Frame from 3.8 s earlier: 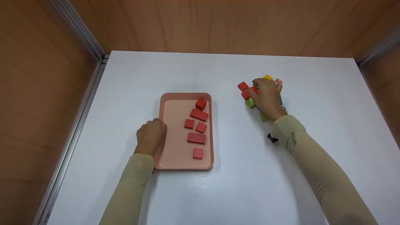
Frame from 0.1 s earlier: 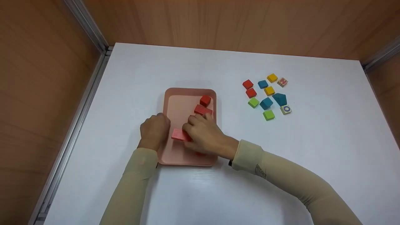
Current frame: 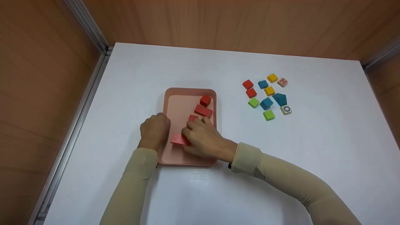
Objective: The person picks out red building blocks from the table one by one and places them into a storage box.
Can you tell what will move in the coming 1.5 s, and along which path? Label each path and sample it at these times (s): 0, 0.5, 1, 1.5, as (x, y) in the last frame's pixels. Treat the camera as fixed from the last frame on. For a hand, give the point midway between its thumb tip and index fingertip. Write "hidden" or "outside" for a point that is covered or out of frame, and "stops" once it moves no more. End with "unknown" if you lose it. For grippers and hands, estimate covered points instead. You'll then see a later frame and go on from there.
long red rectangular block: (179, 139) (179, 151) stops
right hand: (181, 142) (182, 153) (181, 155) (188, 130)

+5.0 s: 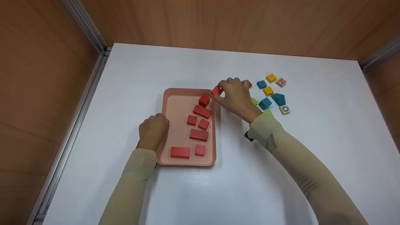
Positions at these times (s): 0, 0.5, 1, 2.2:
small red square block: (217, 91) (198, 95) (184, 99) (186, 108)
right hand: (212, 93) (195, 95) (181, 100) (184, 103)

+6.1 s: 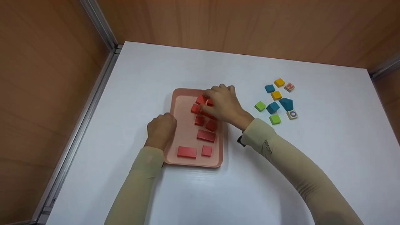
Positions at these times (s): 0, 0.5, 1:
small red square block: (201, 100) (188, 119) (185, 131)
right hand: (199, 102) (186, 121) (183, 132)

